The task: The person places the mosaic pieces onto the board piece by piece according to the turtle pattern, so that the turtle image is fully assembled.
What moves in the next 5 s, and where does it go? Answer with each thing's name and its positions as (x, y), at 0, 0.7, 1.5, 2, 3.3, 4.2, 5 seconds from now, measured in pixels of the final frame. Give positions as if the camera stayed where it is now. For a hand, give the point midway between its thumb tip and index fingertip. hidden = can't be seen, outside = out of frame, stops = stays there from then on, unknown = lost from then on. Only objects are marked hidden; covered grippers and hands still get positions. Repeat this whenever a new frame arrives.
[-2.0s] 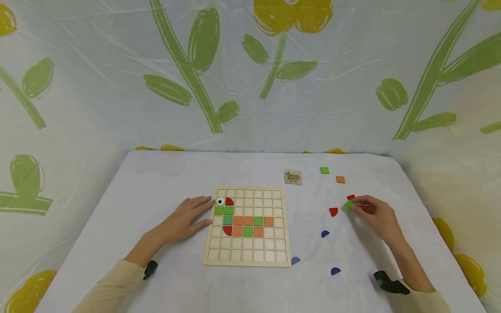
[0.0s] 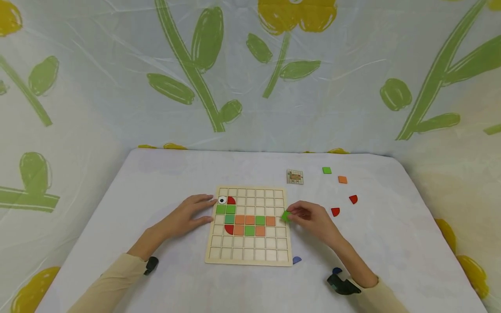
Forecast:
green square tile: (286, 217) (271, 228) stops
right hand: (289, 217) (273, 228) (272, 232) (273, 232) (308, 195) (328, 170) (328, 171)

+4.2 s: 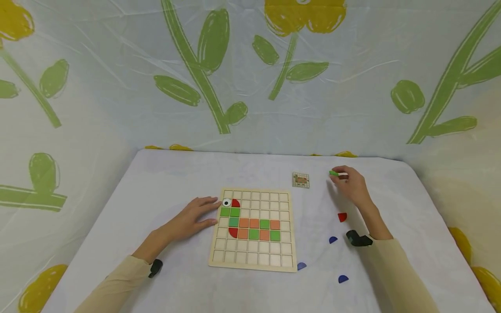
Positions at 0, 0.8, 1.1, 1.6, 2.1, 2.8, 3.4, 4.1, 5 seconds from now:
green square tile: (333, 174) (332, 174) (331, 175) (329, 176) (321, 182) (304, 188) (286, 195) (263, 204) (254, 212)
right hand: (335, 174) (335, 174) (335, 175) (335, 176) (327, 181) (309, 187) (289, 194) (266, 204) (255, 212)

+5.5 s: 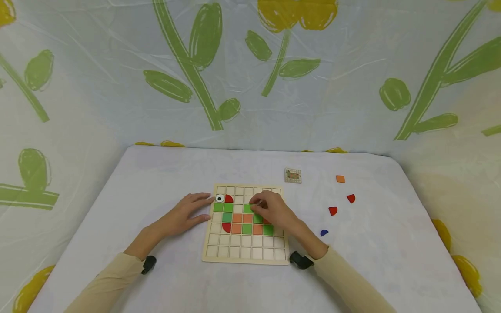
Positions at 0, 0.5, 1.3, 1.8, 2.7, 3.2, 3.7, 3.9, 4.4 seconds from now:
orange square tile: (341, 179) (341, 179) (341, 179) (341, 179) (341, 179) (340, 178) (338, 179) (338, 178) (330, 181)
right hand: (251, 208) (266, 200) (302, 189) (324, 182) (335, 179) (341, 179) (342, 180) (341, 179) (335, 181)

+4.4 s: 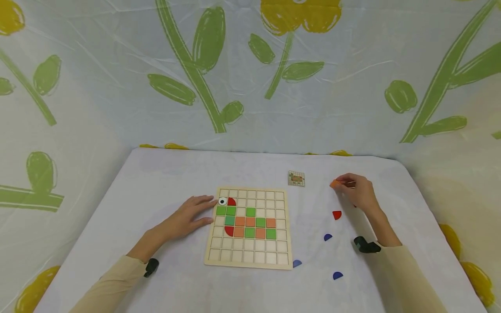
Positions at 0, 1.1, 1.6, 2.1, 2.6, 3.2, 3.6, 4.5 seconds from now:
orange square tile: (334, 184) (297, 190) (277, 195) (264, 207) (260, 213) stops
right hand: (339, 184) (300, 191) (279, 196) (265, 206) (261, 212) (263, 211) (277, 208) (322, 211)

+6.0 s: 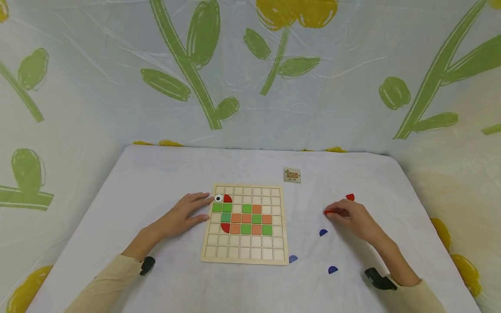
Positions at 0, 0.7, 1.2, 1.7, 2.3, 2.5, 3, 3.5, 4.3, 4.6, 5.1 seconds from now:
red quarter-circle tile: (329, 212) (307, 204) (286, 197) (265, 197) (243, 202) (239, 204) (237, 209) stops
right hand: (330, 215) (306, 204) (286, 198) (267, 196) (245, 201) (241, 203) (238, 207) (240, 205) (274, 198) (289, 196) (315, 193)

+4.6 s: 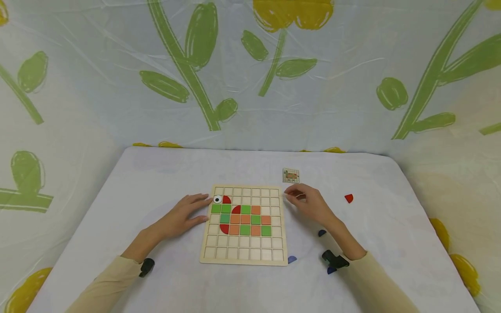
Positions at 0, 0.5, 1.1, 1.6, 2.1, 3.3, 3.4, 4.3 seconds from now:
red quarter-circle tile: (349, 198) (349, 198) (350, 197) (350, 197) (347, 198) (302, 200) (298, 201) (265, 210)
right hand: (288, 197) (313, 194) (345, 191) (351, 196) (350, 198) (305, 198) (301, 200) (266, 208)

